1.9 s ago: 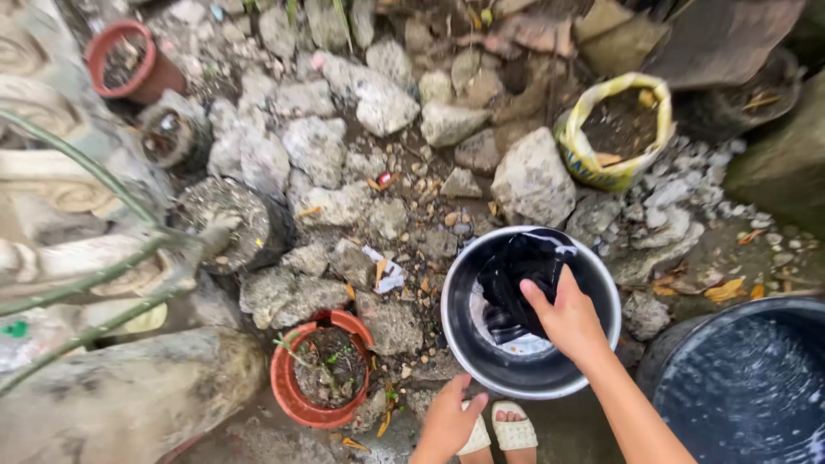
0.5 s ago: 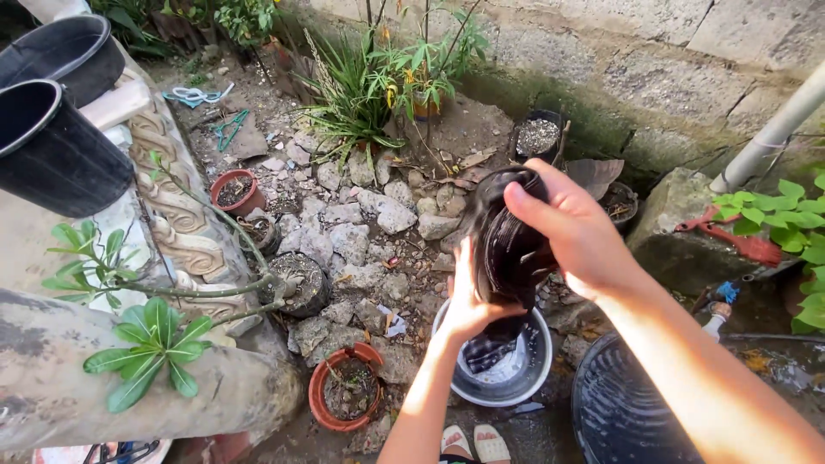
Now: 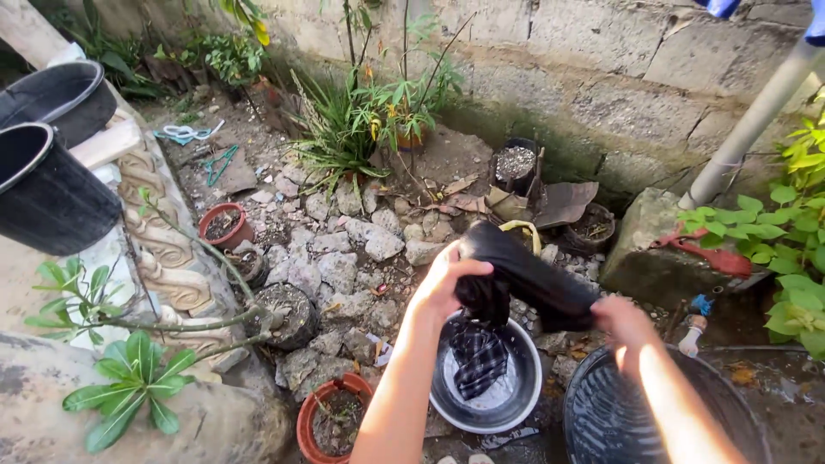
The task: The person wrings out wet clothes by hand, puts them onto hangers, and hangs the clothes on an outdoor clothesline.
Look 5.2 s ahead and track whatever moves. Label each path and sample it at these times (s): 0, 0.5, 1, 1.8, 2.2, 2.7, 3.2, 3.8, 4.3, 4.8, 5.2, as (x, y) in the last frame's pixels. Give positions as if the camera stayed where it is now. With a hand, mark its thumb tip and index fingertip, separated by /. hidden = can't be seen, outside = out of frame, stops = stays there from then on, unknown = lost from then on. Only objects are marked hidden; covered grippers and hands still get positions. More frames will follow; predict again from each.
black shorts with white logo: (518, 275) (497, 279) (488, 279) (365, 291) (355, 303) (325, 322) (356, 355) outside outside outside outside
left hand: (483, 265)/(484, 245) (458, 263)/(465, 251) (448, 244)/(445, 226) (394, 253)/(391, 264) (381, 277)/(374, 284) (333, 283)/(340, 290) (335, 384)/(323, 339) outside outside outside outside
right hand: (599, 304)/(601, 311) (537, 244)/(514, 245) (515, 252)/(508, 250) (383, 362)/(350, 348) (334, 369)/(328, 356) (348, 344)/(323, 332) (350, 306)/(333, 294) outside/(227, 440) outside outside outside

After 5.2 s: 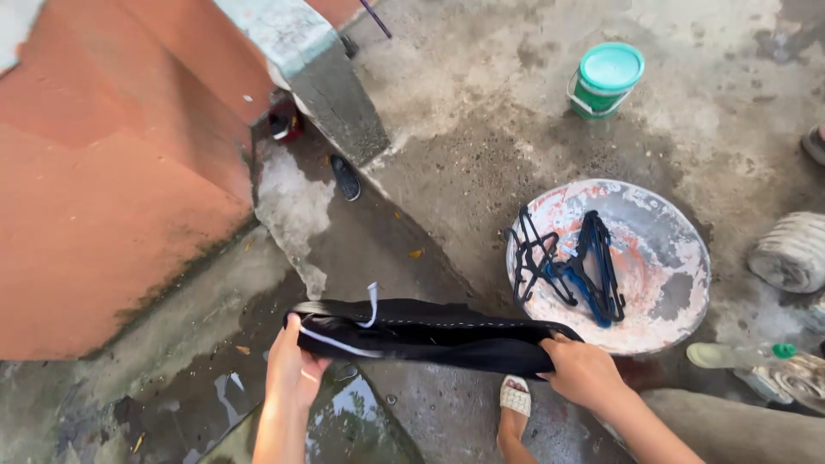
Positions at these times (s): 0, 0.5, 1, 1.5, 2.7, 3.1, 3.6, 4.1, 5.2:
black shorts with white logo: (432, 338) (397, 269) (401, 256) (444, 212) (408, 122) (376, 103) (325, 78) (343, 113) (421, 144)
black plastic hanger: (538, 250) (538, 250) (554, 244) (542, 217) (538, 114) (647, 72) (442, 103) (437, 112) (514, 127)
left hand: (295, 311)/(310, 308) (319, 239)/(330, 234) (351, 271)/(360, 265) (410, 178)/(419, 168) outside outside outside outside outside
right hand: (541, 373)/(543, 337) (537, 257)/(530, 246) (557, 282)/(563, 265) (552, 249)/(553, 242) (518, 158)/(543, 172) (584, 115)/(563, 135) (425, 140)/(413, 140) (428, 145)/(419, 167) (523, 153)/(552, 149)

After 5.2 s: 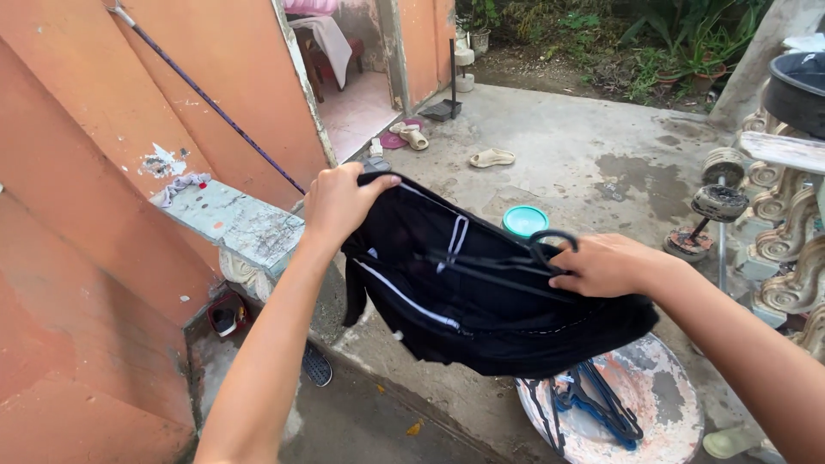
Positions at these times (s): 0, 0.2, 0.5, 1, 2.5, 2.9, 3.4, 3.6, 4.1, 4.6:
black shorts with white logo: (477, 294) (492, 305) (498, 298) (507, 268) outside hidden hidden hidden hidden hidden
black plastic hanger: (528, 267) (508, 263) (535, 222) (543, 197) outside hidden hidden hidden hidden hidden
left hand: (400, 182)/(364, 186) (437, 177)/(406, 179) (490, 233)/(450, 204) (474, 203)/(444, 200) outside unknown
right hand: (550, 283)/(563, 276) (536, 278)/(543, 265) (552, 236)/(559, 218) (644, 193)/(609, 176) unknown

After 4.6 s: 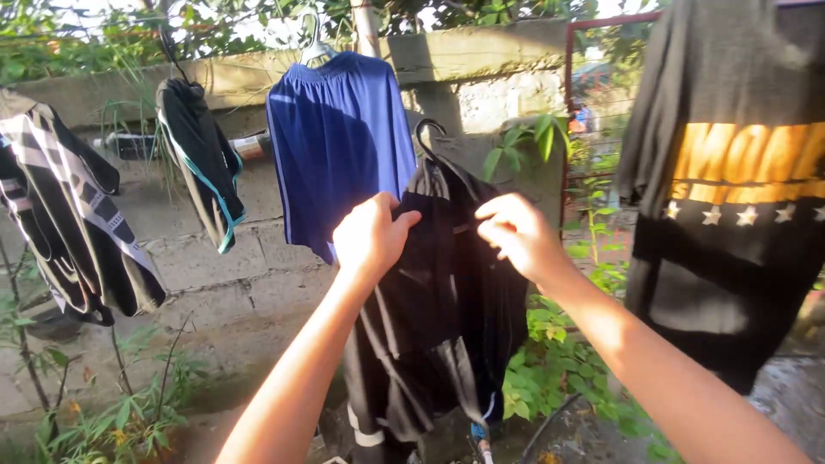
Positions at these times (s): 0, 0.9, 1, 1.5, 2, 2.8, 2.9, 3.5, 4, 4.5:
black shorts with white logo: (432, 303) (490, 225) (492, 216) (464, 165) (484, 136) (484, 119) (485, 127) (488, 121) (485, 126) (472, 136)
black plastic hanger: (432, 155) hidden hidden hidden (506, 24) hidden hidden hidden hidden hidden
left hand: (416, 211)/(390, 207) (503, 117)/(492, 137) (505, 108)/(491, 133) (458, 94)/(439, 87) (450, 132)/(435, 103) (478, 193)/(456, 172) (487, 200)/(456, 186) (519, 162)/(516, 170) (517, 157)/(494, 172) (504, 155)/(485, 173)
right hand: (488, 224)/(487, 210) (490, 151)/(516, 131) (492, 141)/(509, 135) (485, 55)/(494, 63) (502, 37)/(511, 40) (518, 170)/(539, 167) (515, 189)/(530, 192) (496, 214)/(492, 217) (478, 209)/(477, 205) (476, 206)/(480, 209)

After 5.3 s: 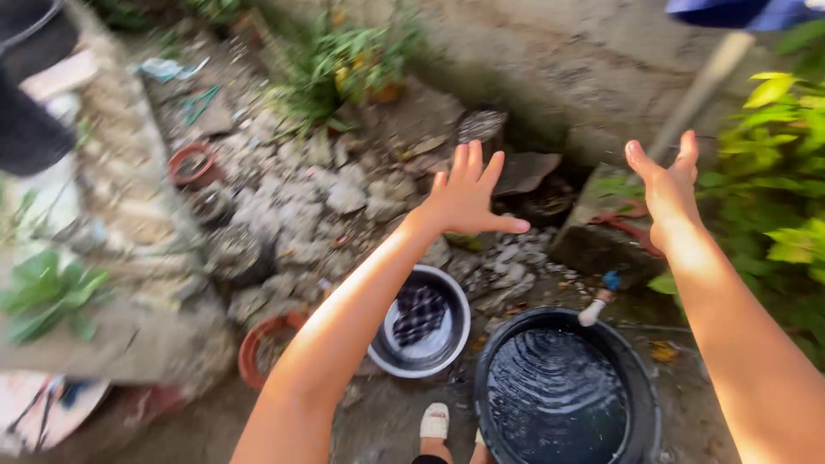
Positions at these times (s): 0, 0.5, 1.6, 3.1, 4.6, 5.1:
dark plaid shorts: (419, 313) (419, 313) (418, 292) (329, 184) (358, 238) (339, 221)
left hand: (524, 235)/(500, 152) (335, 308)/(304, 260) (396, 344)/(389, 328) (260, 134)/(279, 122) (302, 186)/(302, 201) (300, 205)/(305, 214)
right hand: (628, 147)/(692, 134) (433, 249)/(448, 217) (421, 319)/(414, 304) (350, 145)/(330, 168) (315, 243)/(340, 228) (323, 236)/(359, 190)

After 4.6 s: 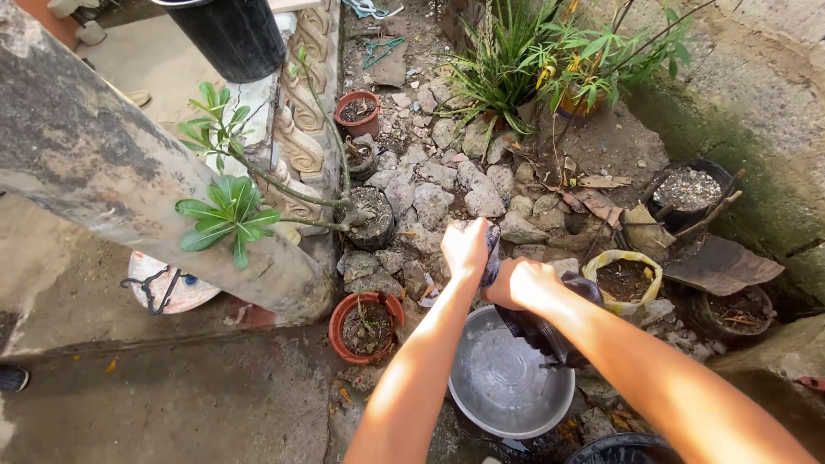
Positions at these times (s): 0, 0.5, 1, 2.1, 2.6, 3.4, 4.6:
dark plaid shorts: (535, 309) (515, 277) (456, 257) (511, 280) (531, 320) (450, 304) outside
left hand: (481, 220)/(469, 231) (471, 239)/(461, 241) (484, 267)/(477, 253) (508, 241)/(527, 246) (556, 327)/(561, 303) (446, 275)/(460, 274) outside
right hand: (483, 292)/(506, 280) (490, 285)/(538, 246) (541, 283)/(514, 286) (496, 355)/(524, 333) (501, 452)/(480, 426) (461, 384)/(469, 354) (20, 458)/(26, 419)

